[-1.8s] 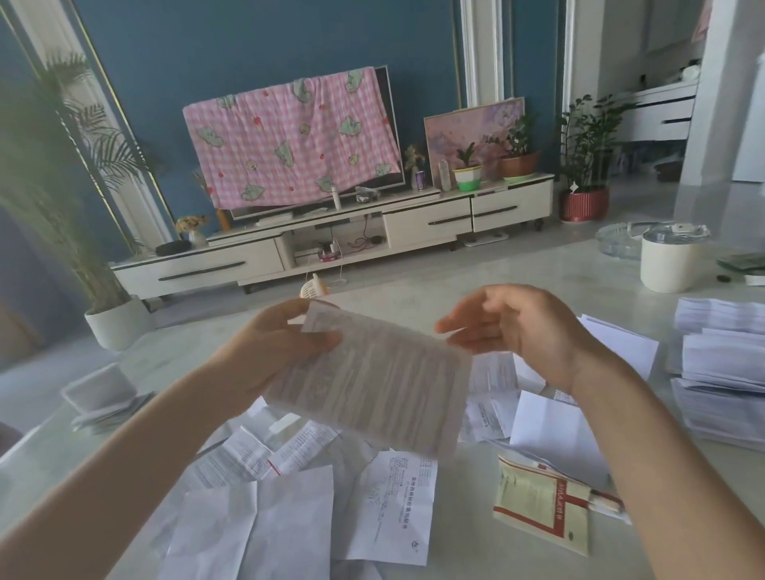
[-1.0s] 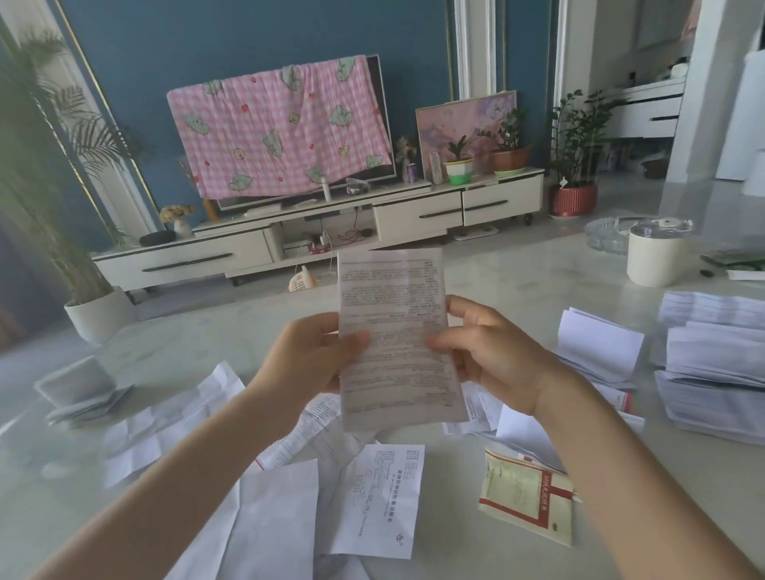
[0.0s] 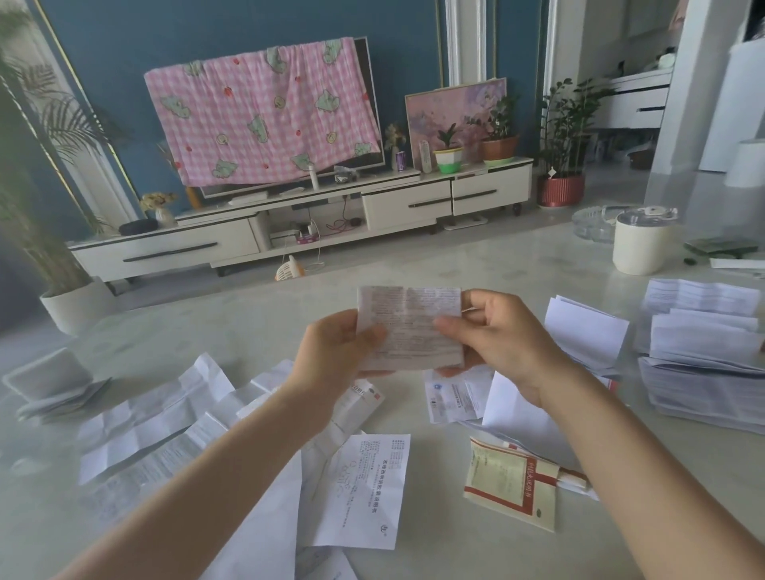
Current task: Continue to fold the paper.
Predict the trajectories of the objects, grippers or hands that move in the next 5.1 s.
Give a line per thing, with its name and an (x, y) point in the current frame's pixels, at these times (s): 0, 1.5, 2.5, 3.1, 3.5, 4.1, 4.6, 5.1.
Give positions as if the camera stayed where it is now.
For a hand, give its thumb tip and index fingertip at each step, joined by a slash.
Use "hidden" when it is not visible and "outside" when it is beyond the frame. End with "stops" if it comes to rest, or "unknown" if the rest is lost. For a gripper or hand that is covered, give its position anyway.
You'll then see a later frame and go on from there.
densely printed leaflet: (410, 328) (466, 402) (441, 368) stops
small thin white paper slip: hidden (346, 351) (346, 350) (336, 284) (370, 283) (403, 323) (393, 329) (401, 324)
left hand: (382, 330)/(396, 322) (435, 396)/(427, 400) (350, 345)/(319, 344) (344, 253)/(339, 248) (385, 262)/(386, 266) (390, 303)/(380, 307) (377, 309)/(361, 285) (381, 319)/(393, 323)
right hand: (434, 319)/(429, 314) (507, 302)/(494, 289) (465, 297)/(447, 295) (424, 293)/(424, 277) (386, 301)/(390, 278) (423, 320)/(410, 307) (402, 313)/(408, 310) (411, 320)/(414, 296)

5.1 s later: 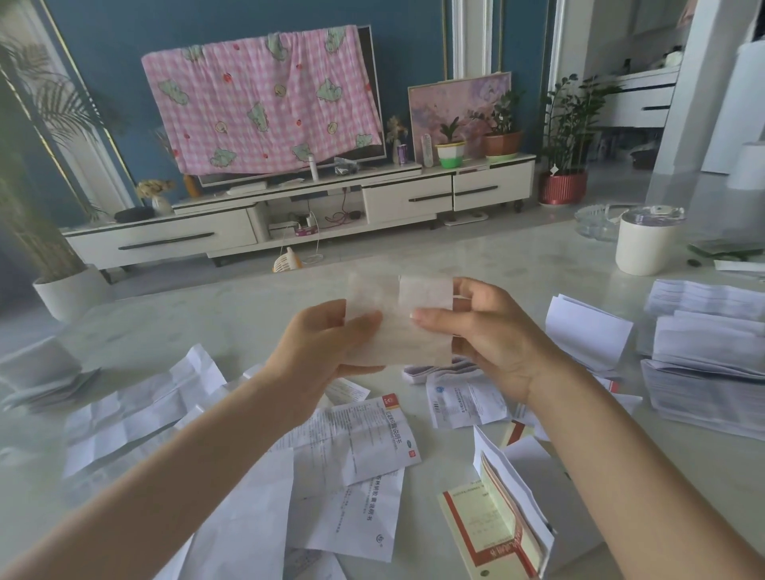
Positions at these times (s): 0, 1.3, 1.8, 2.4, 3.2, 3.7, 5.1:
small thin white paper slip: (399, 321) (418, 370) (440, 338) (471, 307) (500, 310) (441, 325) (355, 369)
leaflet with red logo: (349, 440) (349, 440) (349, 440) (349, 440) (349, 440) (349, 440) (279, 332)
left hand: (378, 315)/(390, 319) (432, 355)/(435, 371) (414, 324)/(430, 337) (442, 303)/(450, 310) (457, 292)/(470, 310) (407, 320)/(408, 325) (249, 321)/(258, 323)
right hand: (410, 316)/(413, 292) (410, 357)/(427, 351) (448, 320)/(434, 316) (495, 281)/(508, 307) (525, 282)/(537, 301) (523, 291)/(517, 311) (346, 321)/(338, 302)

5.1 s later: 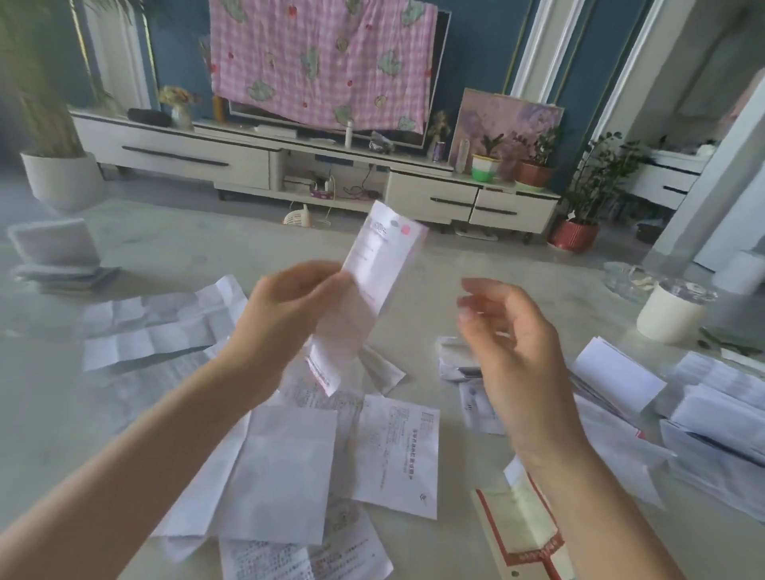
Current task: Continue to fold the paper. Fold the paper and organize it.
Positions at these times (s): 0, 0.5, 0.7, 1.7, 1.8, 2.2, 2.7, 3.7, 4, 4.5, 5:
leaflet with red logo: (365, 293) (370, 362) (368, 351) (349, 418) (342, 414) (339, 364) (354, 384) (344, 382) (402, 277) (423, 349) (380, 328)
left hand: (350, 274)/(362, 279) (386, 315)/(383, 349) (365, 356)/(371, 355) (351, 347)/(356, 373) (345, 341)/(356, 364) (354, 363)/(360, 355) (340, 369)/(363, 365) (354, 371)/(359, 373) (342, 364)/(349, 366) (324, 366)/(340, 361) (278, 337)/(294, 330)
right hand: (459, 305)/(455, 285) (389, 348)/(399, 360) (401, 355)/(385, 346) (377, 382)/(383, 377) (387, 381)/(381, 374) (392, 359)/(391, 356) (408, 373)/(390, 376) (404, 366)/(398, 362) (489, 275)/(494, 268) (493, 349)/(491, 348) (471, 301)/(458, 309)

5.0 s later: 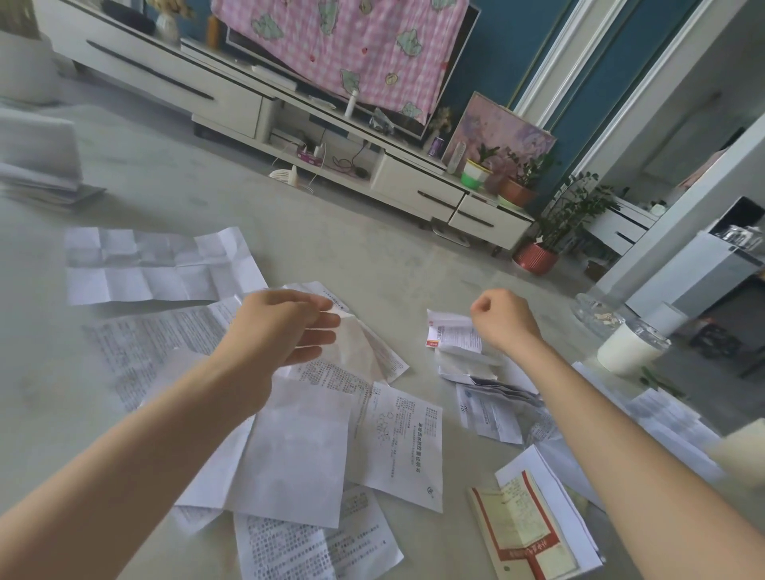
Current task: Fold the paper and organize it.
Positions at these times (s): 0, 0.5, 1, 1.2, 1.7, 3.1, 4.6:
white paper receipt: (353, 347) (333, 343) (367, 267) (336, 287) (338, 344) (375, 355) (443, 312)
left hand: (311, 311)/(334, 308) (282, 299)/(302, 294) (306, 272)/(304, 264) (344, 264)/(327, 265) (313, 292)/(335, 298) (341, 343)/(346, 337) (282, 302)/(306, 296)
right hand: (484, 309)/(470, 314) (338, 332)/(364, 315) (409, 244)/(411, 239) (385, 251)/(383, 244) (378, 343)/(386, 341) (407, 346)/(391, 341) (326, 376)/(333, 352)

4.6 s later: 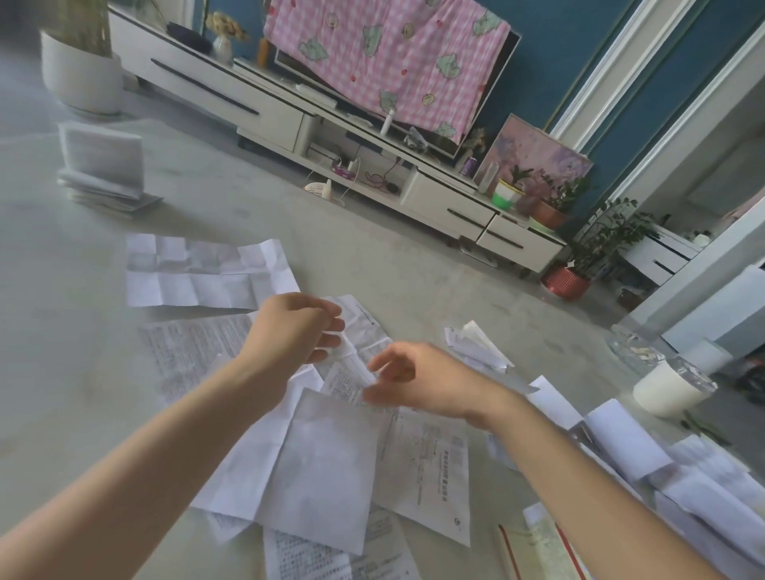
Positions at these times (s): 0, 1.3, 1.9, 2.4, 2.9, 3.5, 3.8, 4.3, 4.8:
leaflet with blank back: (296, 464) (373, 345) (373, 389) (404, 325) (400, 357) (418, 373) (535, 340) (516, 414) (532, 379)
left hand: (319, 317)/(342, 314) (332, 310)/(355, 302) (370, 331)/(370, 330) (389, 329)/(399, 324) (378, 311)/(384, 325) (379, 371)/(386, 369) (370, 365)/(378, 360) (373, 372)/(388, 375) (416, 414)/(418, 393)
right hand: (356, 395)/(364, 370) (405, 328)/(389, 318) (443, 324)/(412, 319) (428, 315)/(423, 314) (440, 355)/(421, 357) (445, 377)/(445, 373) (556, 359)/(560, 351) (541, 416)/(536, 410) (557, 392)/(551, 382)

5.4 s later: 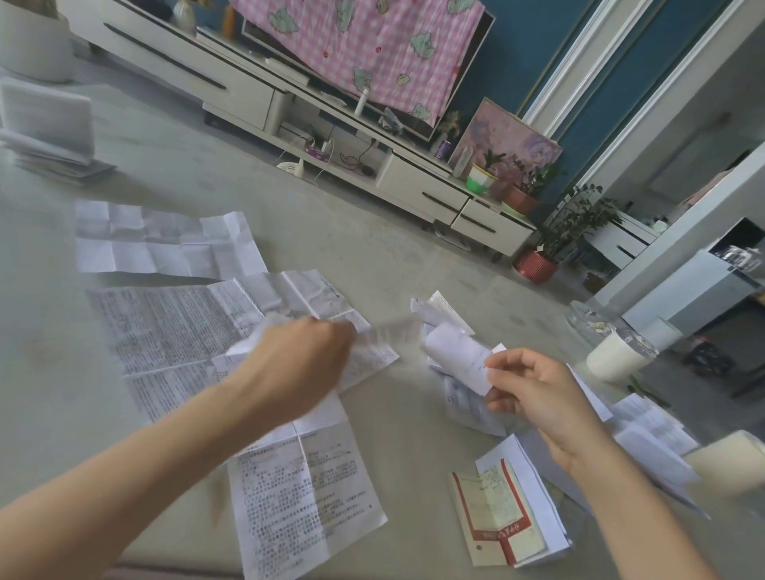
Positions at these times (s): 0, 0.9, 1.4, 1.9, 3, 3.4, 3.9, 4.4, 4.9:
leaflet with blank back: (459, 356) (429, 382) (400, 406) stops
leaflet with black title and handwriting: (365, 335) (372, 346) (396, 319) (389, 341) (441, 378) (452, 389) (468, 405) hidden hidden
creased leaflet with bold text: (305, 466) (305, 466) (305, 466) (305, 466) (305, 466) (305, 466) (305, 466) (332, 361) (375, 321)
left hand: (342, 326)/(339, 347) (367, 292)/(375, 296) (366, 270)/(357, 281) (372, 323)/(386, 317) (353, 310)/(365, 315) (331, 285)/(348, 288) (321, 291)/(339, 290) (323, 289)/(302, 279) (353, 314)/(364, 314)
right hand: (489, 372)/(484, 367) (371, 352)/(380, 287) (407, 307)/(400, 308) (406, 332)/(400, 321) (433, 367)/(429, 369) (359, 387)/(370, 379) (301, 446)/(339, 382) (372, 368)/(369, 354) (406, 331)/(398, 322)

